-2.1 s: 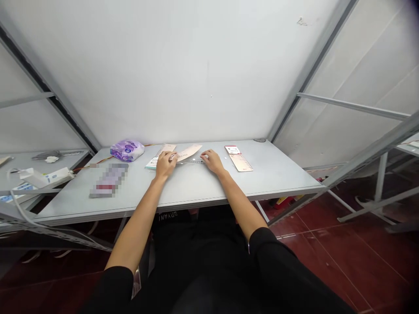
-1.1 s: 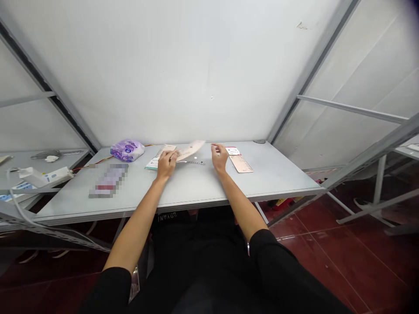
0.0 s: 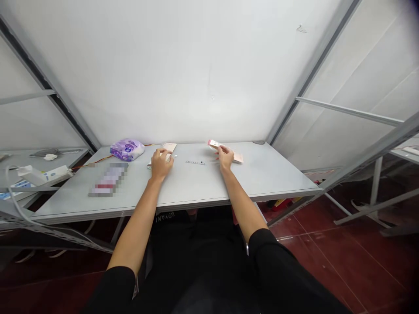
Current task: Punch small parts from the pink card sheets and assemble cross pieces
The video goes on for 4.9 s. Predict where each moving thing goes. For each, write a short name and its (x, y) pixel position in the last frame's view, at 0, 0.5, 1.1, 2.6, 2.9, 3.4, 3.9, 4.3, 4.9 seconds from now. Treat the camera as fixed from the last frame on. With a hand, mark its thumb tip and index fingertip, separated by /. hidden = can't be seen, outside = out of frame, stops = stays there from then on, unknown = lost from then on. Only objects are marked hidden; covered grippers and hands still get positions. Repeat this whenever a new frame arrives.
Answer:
pink card sleeve with red end: (225, 151) (194, 158) (179, 148) (185, 154) (187, 156) (190, 159) (188, 159) (165, 153) (161, 155)
left hand: (171, 157)/(172, 153) (190, 168)/(190, 159) (175, 155)/(176, 151) (178, 158)/(179, 155) (180, 158)/(180, 157) (183, 160)/(183, 159) (181, 158)/(183, 158) (164, 158)/(163, 156) (194, 175)/(192, 162)
right hand: (219, 148)/(219, 146) (190, 163)/(190, 162) (204, 157)/(202, 155) (200, 154)/(200, 153) (198, 155)/(197, 156) (197, 159)/(194, 159) (199, 156)/(195, 154) (202, 160)/(200, 158) (191, 169)/(196, 157)

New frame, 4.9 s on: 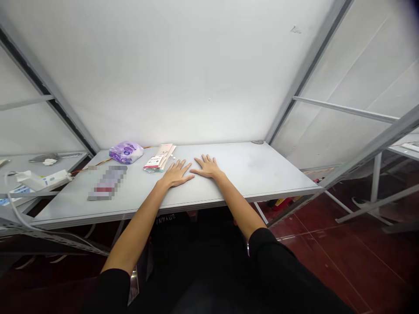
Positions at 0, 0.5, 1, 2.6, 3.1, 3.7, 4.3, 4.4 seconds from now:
pink card sleeve with red end: (160, 157) (161, 157) (164, 154) (187, 151) (219, 146) (248, 162) stops
pink card sleeve with white label: (163, 154) (163, 154) (163, 154) (163, 154) (165, 154) (163, 156) (191, 155) (193, 158)
left hand: (193, 176)/(191, 164) (179, 162)/(178, 158) (163, 157)/(155, 156) (181, 162)/(179, 154) (167, 163)/(162, 157) (166, 165)/(157, 158) (181, 161)/(184, 155) (185, 165)/(188, 158)
right hand: (191, 170)/(195, 158) (191, 170)/(196, 159) (193, 166)/(196, 159) (198, 153)/(198, 163) (221, 145)/(218, 149) (208, 149)/(209, 154) (199, 154)/(203, 151) (199, 155)/(206, 149)

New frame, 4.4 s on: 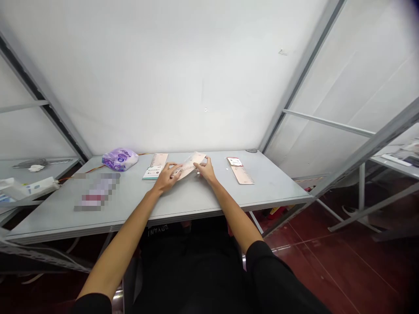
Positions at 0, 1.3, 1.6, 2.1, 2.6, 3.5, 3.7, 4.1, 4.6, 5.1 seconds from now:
pink card sleeve with white label: (189, 166) (185, 161) (201, 155) (237, 166) stops
pink card sleeve with green end: (155, 167) (155, 167) (159, 163) (159, 163) (174, 160) (189, 167) (184, 165) (169, 160) (172, 160) (190, 164)
left hand: (180, 172)/(183, 165) (178, 171)/(178, 163) (165, 164)/(164, 161) (164, 171)/(157, 166) (164, 165)/(170, 160) (179, 172)/(184, 166) (174, 168)/(176, 164) (164, 163)/(164, 161) (167, 164)/(167, 162) (181, 174)/(182, 168)
right hand: (195, 163)/(202, 157) (193, 161)/(194, 170) (205, 155)/(207, 160) (227, 157)/(225, 159) (193, 167)/(192, 164) (196, 170)/(199, 156) (203, 165)/(200, 160) (201, 162)/(199, 162) (197, 165)/(194, 162) (195, 161)/(197, 166)

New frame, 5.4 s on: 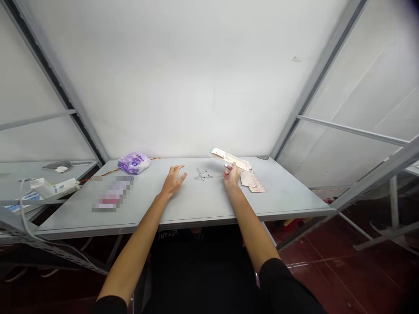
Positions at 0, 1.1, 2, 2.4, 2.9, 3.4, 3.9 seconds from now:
pink card sleeve with green end: (230, 159) (250, 172) (252, 175) (253, 174) (254, 174) (214, 162) (191, 169)
left hand: (185, 173)/(185, 167) (193, 187)/(187, 175) (193, 187)/(188, 176) (192, 186)/(187, 176) (192, 186)/(188, 177) (185, 175)/(183, 169) (188, 179)/(187, 170)
right hand: (233, 162)/(231, 164) (202, 184)/(212, 170) (255, 166)/(252, 164) unknown

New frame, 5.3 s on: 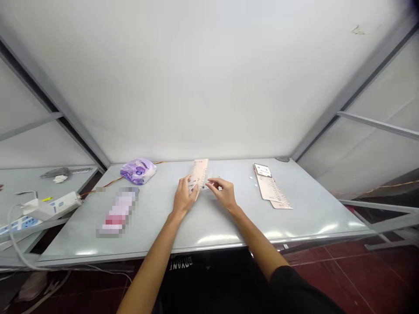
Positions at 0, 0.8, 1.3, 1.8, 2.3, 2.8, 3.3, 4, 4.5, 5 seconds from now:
pink card sleeve with white label: (265, 182) (265, 182) (265, 182) (245, 184) (217, 187) (204, 184) (203, 188) (224, 206) (195, 196) (194, 214)
pink card sleeve with green end: (198, 175) (202, 191) (196, 188) (185, 194) (185, 194) (185, 194) (185, 194) (185, 194) hidden hidden
left hand: (195, 186)/(192, 176) (195, 186)/(193, 180) (191, 189)/(187, 184) (185, 188)/(181, 183) (201, 193)/(199, 182) (196, 190)/(196, 182) (193, 187)/(192, 182) (201, 192)/(202, 188) (184, 185)/(182, 181) (184, 187)/(183, 183)
right hand: (208, 183)/(207, 182) (226, 177)/(227, 169) (255, 177)/(263, 171) unknown

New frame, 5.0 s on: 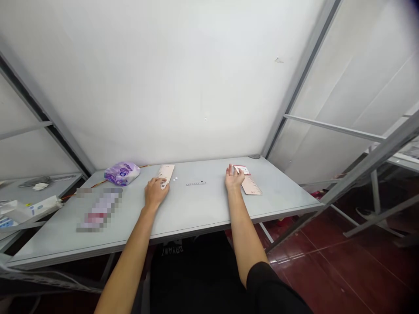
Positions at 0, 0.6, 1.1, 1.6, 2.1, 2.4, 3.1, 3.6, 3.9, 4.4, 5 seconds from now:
pink card sleeve with red end: (247, 181) (225, 168) (188, 176) (174, 169) (180, 173) (184, 177) (185, 178) (187, 178) (190, 179) (165, 176) (159, 181)
clear plastic ruler: (196, 183) (196, 183) (196, 184) (195, 184) (197, 177) (204, 167) hidden hidden hidden hidden hidden
left hand: (166, 184)/(166, 181) (169, 182)/(171, 179) (185, 189)/(185, 179) (171, 179)/(173, 173) (175, 182)/(176, 177) (177, 184)/(178, 180) (181, 185)/(181, 182) (180, 184)/(181, 181) (181, 185)/(183, 182) (161, 184)/(159, 181) (196, 202)/(193, 185)
right hand: (239, 170)/(239, 167) (217, 167)/(218, 165) (185, 187)/(183, 186) (198, 183)/(197, 179) (204, 175)/(203, 177) (209, 170)/(206, 171) (199, 176)/(196, 175) (198, 178)/(194, 178) (196, 180)/(190, 178) (197, 184)/(197, 180) (190, 191)/(195, 177)

